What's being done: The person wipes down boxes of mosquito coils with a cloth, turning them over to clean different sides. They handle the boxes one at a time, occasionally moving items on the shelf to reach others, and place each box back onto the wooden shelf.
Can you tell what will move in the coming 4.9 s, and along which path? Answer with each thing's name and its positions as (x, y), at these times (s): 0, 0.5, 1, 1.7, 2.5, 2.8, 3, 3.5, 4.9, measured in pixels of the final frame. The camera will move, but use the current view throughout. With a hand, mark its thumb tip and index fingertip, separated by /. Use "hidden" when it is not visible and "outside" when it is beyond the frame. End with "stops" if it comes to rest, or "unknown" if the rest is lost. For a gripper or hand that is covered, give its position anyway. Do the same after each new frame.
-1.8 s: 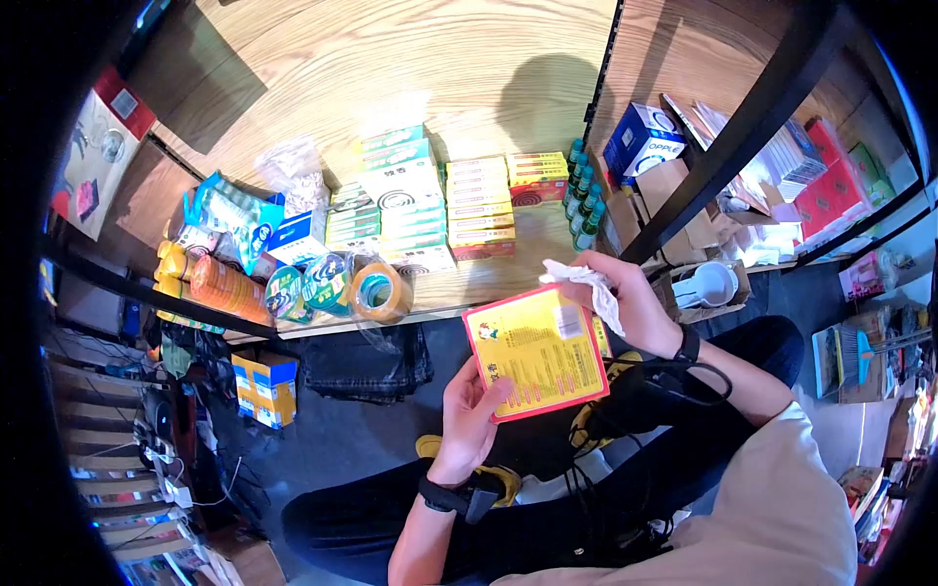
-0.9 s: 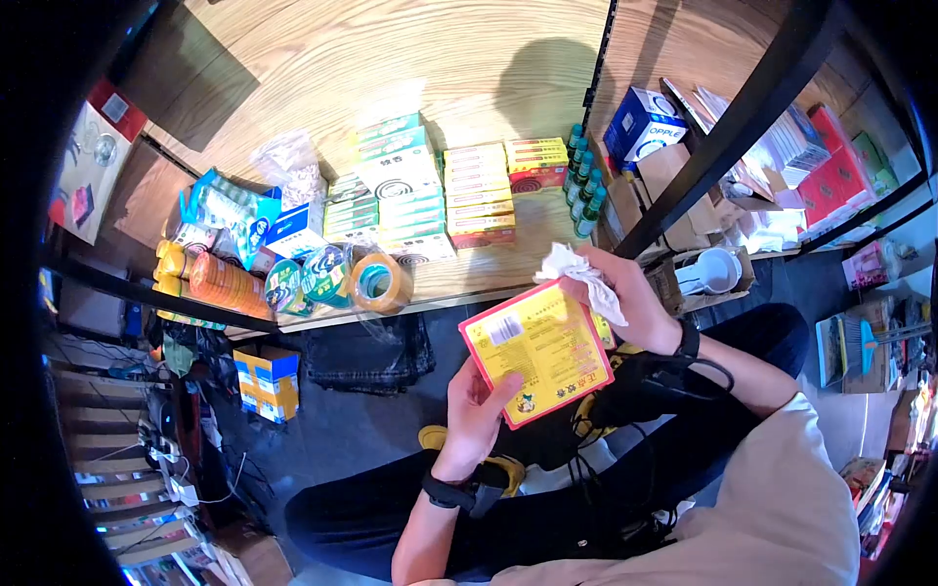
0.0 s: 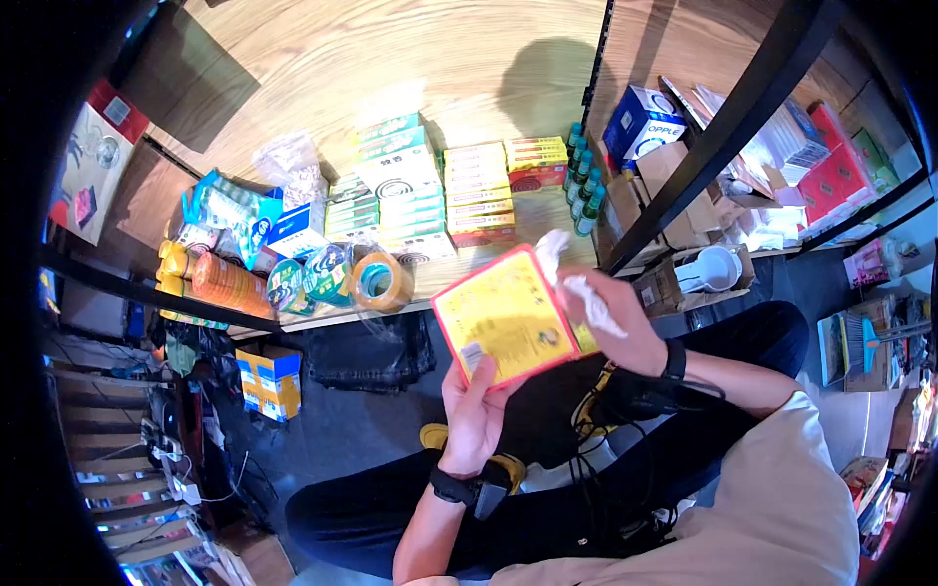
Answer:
red and yellow mosquito coil box: (506, 319) (512, 323) (499, 333) (499, 365) (500, 359) (509, 316) (502, 325) (507, 329) (524, 427)
white wiping cloth: (577, 286) (580, 267) (569, 319) (537, 390) (534, 400) (584, 329) (605, 290) (549, 309) (560, 348)
left hand: (484, 351)/(492, 330) (461, 343)/(468, 318) (468, 348)/(465, 328) (430, 358)/(495, 326) (439, 354)/(494, 327) (487, 348)/(488, 318) (485, 354)/(479, 325) (499, 356)/(482, 327) (515, 366)/(541, 351)
right hand: (562, 299)/(558, 278) (566, 274)/(559, 272) (553, 334)/(540, 291) (541, 388)/(506, 351) (537, 400)/(513, 356) (552, 316)/(550, 303) (557, 302)/(559, 323) (569, 310)/(552, 277) (534, 378)/(514, 355)

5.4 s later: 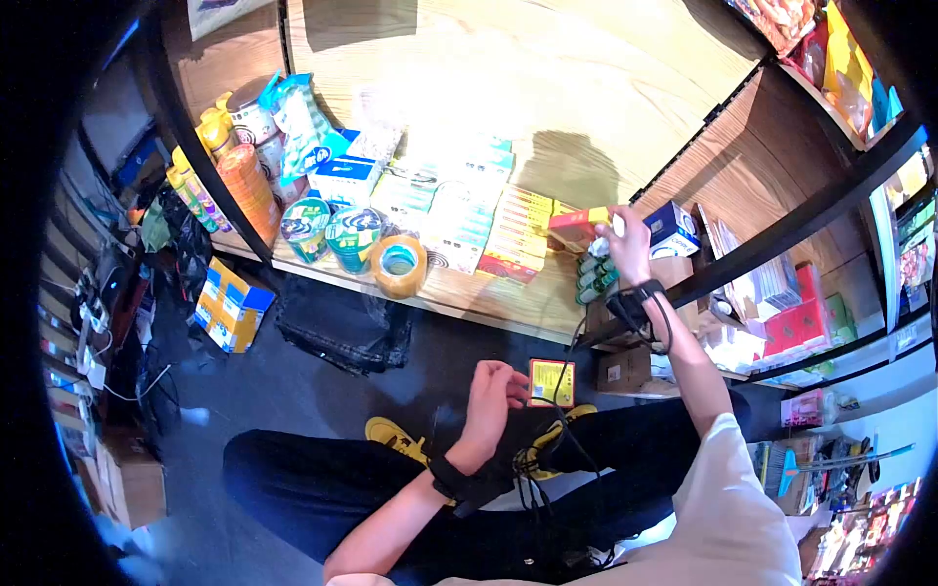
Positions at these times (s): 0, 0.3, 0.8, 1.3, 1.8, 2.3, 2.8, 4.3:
red and yellow mosquito coil box: (583, 227) (573, 226) (569, 231) (575, 244) stops
red and yellow mosquito coil box: (551, 382) (551, 382) (551, 382) (551, 382) (551, 377) (550, 382) (535, 345) (590, 361)
white wiping cloth: (616, 224) (593, 214) (565, 229) (558, 229) (557, 262) (556, 304) (553, 356) (553, 377)
left hand: (504, 362)/(509, 364) (515, 366)/(518, 369) (526, 374)/(529, 381) (533, 373)/(533, 375) (522, 357)/(527, 361) (517, 364)/(521, 367) (482, 336)/(480, 338) (555, 416)/(552, 380)
right hand: (600, 222)/(610, 207) (588, 213)/(598, 205) (573, 229)/(570, 219) (570, 239)/(571, 224) (553, 389)/(551, 354) (556, 403)/(551, 353) (543, 398)/(541, 309) (552, 380)/(541, 343)

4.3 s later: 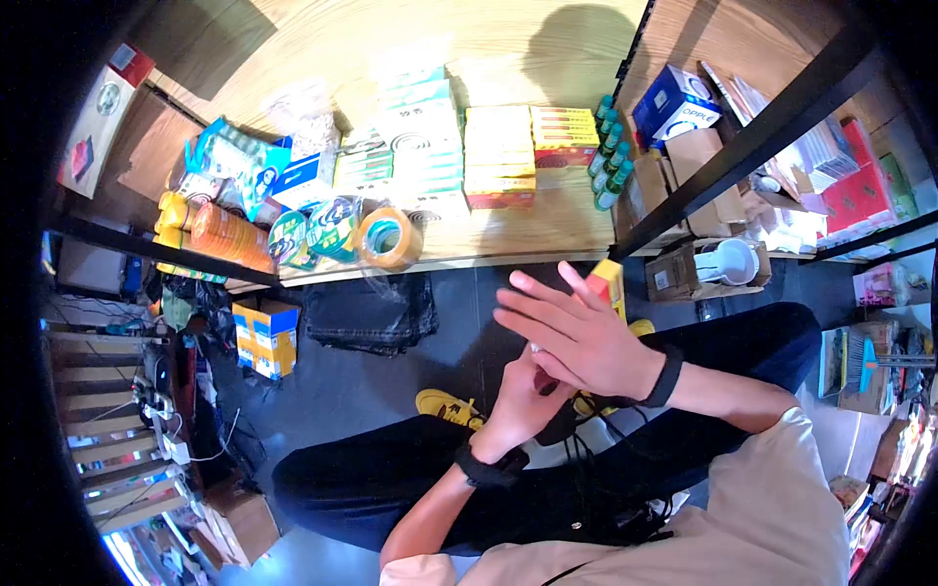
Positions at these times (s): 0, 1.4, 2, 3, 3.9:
red and yellow mosquito coil box: (601, 300) (515, 282) (525, 317) (585, 392) (571, 355)
white wiping cloth: (536, 349) (591, 299) (592, 347) (623, 298) (577, 315)
left hand: (571, 376)/(560, 333) (506, 320)/(489, 288) (504, 330)/(521, 306) (548, 401)/(572, 357) (566, 365)/(564, 343)
right hand: (539, 351)/(510, 311) (570, 302)/(562, 264) (583, 326)/(552, 304) (611, 258)/(574, 267) (567, 271)/(546, 256)

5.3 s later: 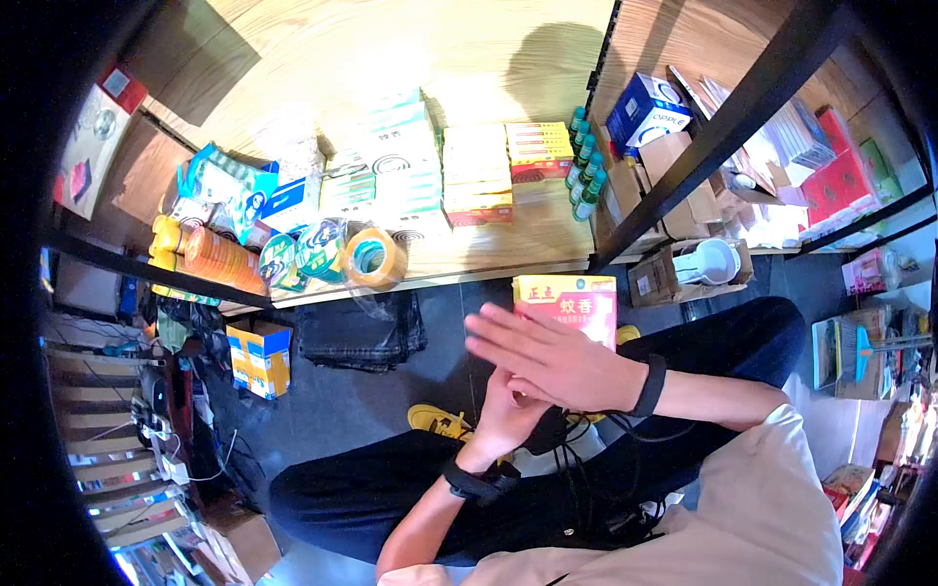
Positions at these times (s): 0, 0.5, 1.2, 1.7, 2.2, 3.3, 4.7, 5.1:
red and yellow mosquito coil box: (566, 325) (540, 321) (552, 308) (553, 191) (550, 172) (542, 178) stops
green and white mosquito coil box: (393, 100) (393, 100) (393, 100) (393, 100) (393, 100) (389, 112) (531, 359) (545, 359)
white wiping cloth: (519, 394) (550, 340) (586, 271) (562, 178) hidden (430, 116) (543, 323) (553, 332)
left hand: (560, 390)/(543, 347) (541, 375)/(519, 329) (529, 365)/(508, 321) (505, 371)/(498, 348) (490, 370)/(490, 358) (463, 381)/(462, 374) (535, 371)/(515, 328) (550, 366)/(535, 330)
right hand: (517, 372)/(480, 324) (556, 285)/(540, 247) (573, 283)/(561, 261) (556, 184)/(560, 171) (545, 161)/(541, 147) (409, 130)/(423, 97) (529, 318)/(510, 282) (548, 322)/(530, 307)

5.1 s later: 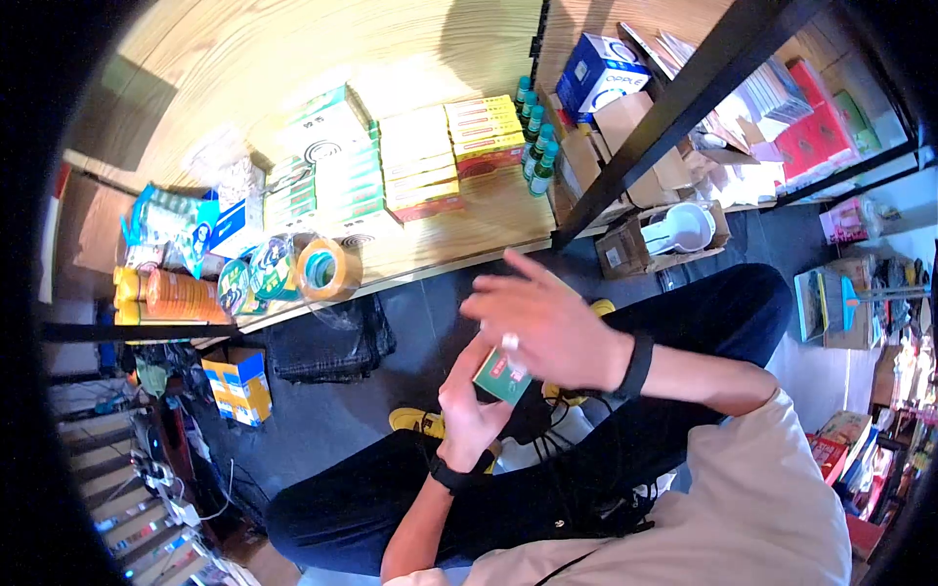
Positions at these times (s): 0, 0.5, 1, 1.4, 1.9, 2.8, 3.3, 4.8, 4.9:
green and white mosquito coil box: (507, 369) (460, 328) (505, 363) (458, 330) (462, 312) (435, 289) (459, 317) (472, 322) (473, 325)
white wiping cloth: (510, 343) (544, 295) (548, 313) (545, 320) (537, 309) (528, 304) hidden (458, 332) (470, 295)
left hand: (515, 371)/(494, 336) (432, 352)/(412, 323) (458, 372)/(460, 339) (419, 343)/(433, 322) (458, 358)/(446, 330) (453, 358)/(454, 322) (428, 355)/(427, 326) (430, 354)/(438, 325) (446, 355)/(446, 325)
right hand: (502, 333)/(481, 318) (520, 263)/(497, 272) (519, 278)/(482, 247) (520, 266)/(479, 256) (524, 280)/(490, 281) (520, 245)/(481, 263) (514, 253)/(500, 226) (492, 353)/(453, 312) (497, 313)/(469, 262)

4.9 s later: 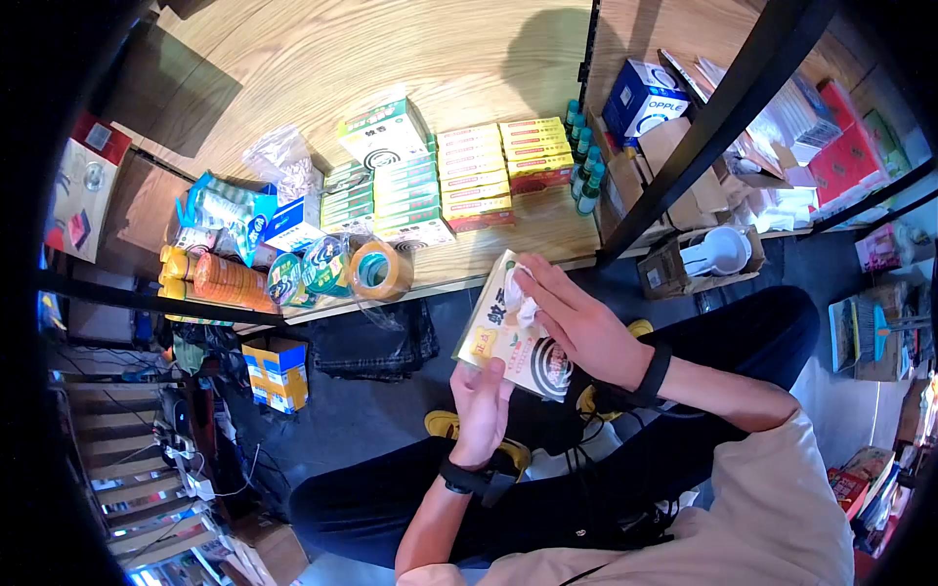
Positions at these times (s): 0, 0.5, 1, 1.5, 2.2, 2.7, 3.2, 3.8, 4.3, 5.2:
green and white mosquito coil box: (519, 327) (518, 328) (510, 348) (519, 370) (484, 357) (496, 355) (438, 355) (387, 353) (404, 370) (426, 358)
white wiping cloth: (519, 297) (548, 274) (526, 323) (533, 307) (502, 360) (479, 399) (528, 308) (506, 353) hidden hidden
left hand: (492, 352)/(493, 326) (479, 349)/(481, 323) (469, 344)/(463, 329) (463, 351)/(512, 331) (417, 352)/(473, 318) (443, 372)/(474, 337) (375, 355)/(413, 312) (354, 343)/(351, 316) (389, 357)/(348, 320) (470, 371)/(400, 331)
right hand: (543, 316)/(521, 266) (561, 279)/(551, 274) (538, 330)/(523, 306) (548, 313)/(535, 289) (540, 391)/(515, 376) (525, 417)/(491, 402) (548, 319)/(541, 305) (547, 318)/(546, 313) (529, 340)/(521, 324) (468, 335)/(465, 323)

